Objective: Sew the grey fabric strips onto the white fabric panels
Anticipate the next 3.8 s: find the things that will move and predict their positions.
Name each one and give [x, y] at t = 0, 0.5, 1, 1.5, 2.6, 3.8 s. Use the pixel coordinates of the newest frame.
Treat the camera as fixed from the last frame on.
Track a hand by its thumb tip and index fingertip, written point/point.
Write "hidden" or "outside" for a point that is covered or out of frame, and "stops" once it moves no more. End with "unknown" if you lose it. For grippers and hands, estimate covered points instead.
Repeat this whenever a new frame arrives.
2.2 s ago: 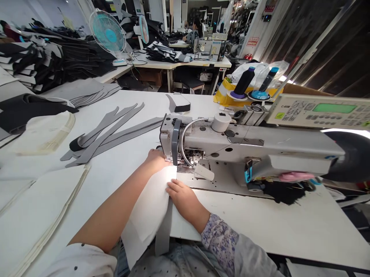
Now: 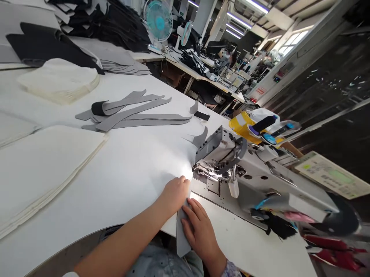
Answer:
grey fabric strip: [182, 219] [185, 223] [179, 203] [179, 195] [180, 186] [180, 181]
white fabric panel: [159, 165] [167, 161] [168, 156] [170, 150] [174, 144] [172, 143]
left hand: [180, 190]/[184, 190] [177, 194]/[183, 190] [176, 186]/[178, 190] [180, 181]/[182, 184] [180, 180]/[182, 183] [182, 174]/[187, 177]
right hand: [187, 220]/[182, 207] [186, 220]/[182, 208] [181, 232]/[177, 218] [179, 229]/[178, 216] [180, 213]/[181, 206] [188, 193]/[183, 191]

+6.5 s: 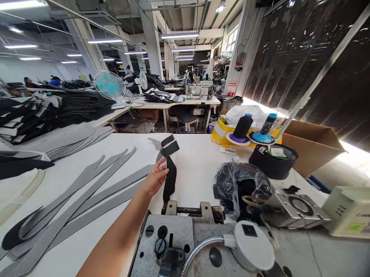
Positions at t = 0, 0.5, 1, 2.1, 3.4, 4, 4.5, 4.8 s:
grey fabric strip: [170, 171] [183, 171] [193, 170] stops
white fabric panel: [194, 171] [201, 175] [203, 171] hidden hidden hidden hidden hidden
grey fabric strip: [97, 212] [97, 212] [109, 210] hidden outside outside outside outside
left hand: [169, 170]/[166, 160] [171, 172]/[171, 161] [86, 234]/[89, 227] outside outside/[173, 275] outside unknown

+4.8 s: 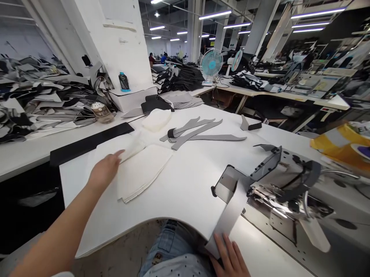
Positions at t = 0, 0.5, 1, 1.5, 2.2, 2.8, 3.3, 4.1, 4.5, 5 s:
grey fabric strip: [228, 218] [227, 221] [232, 240] [233, 238] [226, 243] [224, 245] [221, 235] [234, 238] [229, 255] [235, 242]
white fabric panel: [121, 150] [134, 166] [194, 183] [202, 224] [201, 218] [202, 214] [203, 205] [211, 179] [214, 180] [215, 175]
left hand: [120, 164]/[124, 163] [141, 182]/[139, 188] [205, 211]/[219, 205] [233, 193]/[231, 187] [233, 189]/[227, 187] [234, 188]/[231, 185] [238, 186]/[236, 181] [229, 215]/[230, 213] [231, 212]/[233, 217] [231, 204]/[234, 210]
right hand: [213, 260]/[209, 254] [215, 262]/[211, 259] [243, 239]/[237, 221] [231, 229]/[227, 221] [231, 227]/[227, 213] [229, 224]/[227, 210] [231, 214]/[228, 205] [238, 212]/[236, 200] [226, 245]/[226, 223] [232, 242]/[230, 233]

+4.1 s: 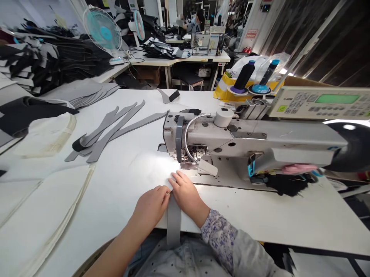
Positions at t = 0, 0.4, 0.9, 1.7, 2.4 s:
grey fabric strip: [174, 215] [171, 238] [176, 219] [172, 201] [175, 185]
white fabric panel: [145, 175] [145, 178] [147, 169] [150, 155] [153, 146]
left hand: [166, 199]/[167, 197] [166, 195]/[169, 199] [165, 188]/[171, 190] [164, 183]/[165, 187] [167, 179]/[171, 181]
right hand: [173, 190]/[169, 181] [166, 230]/[161, 212] [173, 221]/[170, 214] [170, 221]/[167, 211] [170, 209]/[169, 198]

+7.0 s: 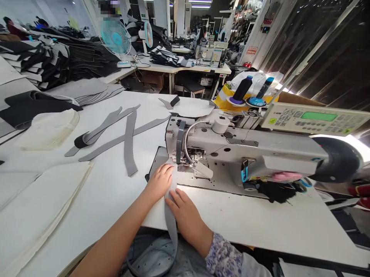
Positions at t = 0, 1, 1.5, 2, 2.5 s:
grey fabric strip: [171, 215] [165, 210] [165, 215] [167, 195] [165, 196]
white fabric panel: [16, 187] [16, 187] [16, 187] outside outside
left hand: [169, 174]/[174, 167] [171, 165]/[173, 165] [7, 212]/outside outside [34, 242]/[46, 234]
right hand: [174, 208]/[166, 198] [173, 201]/[164, 187] [174, 207]/[162, 196] [163, 243]/[155, 241] [157, 250]/[155, 244]

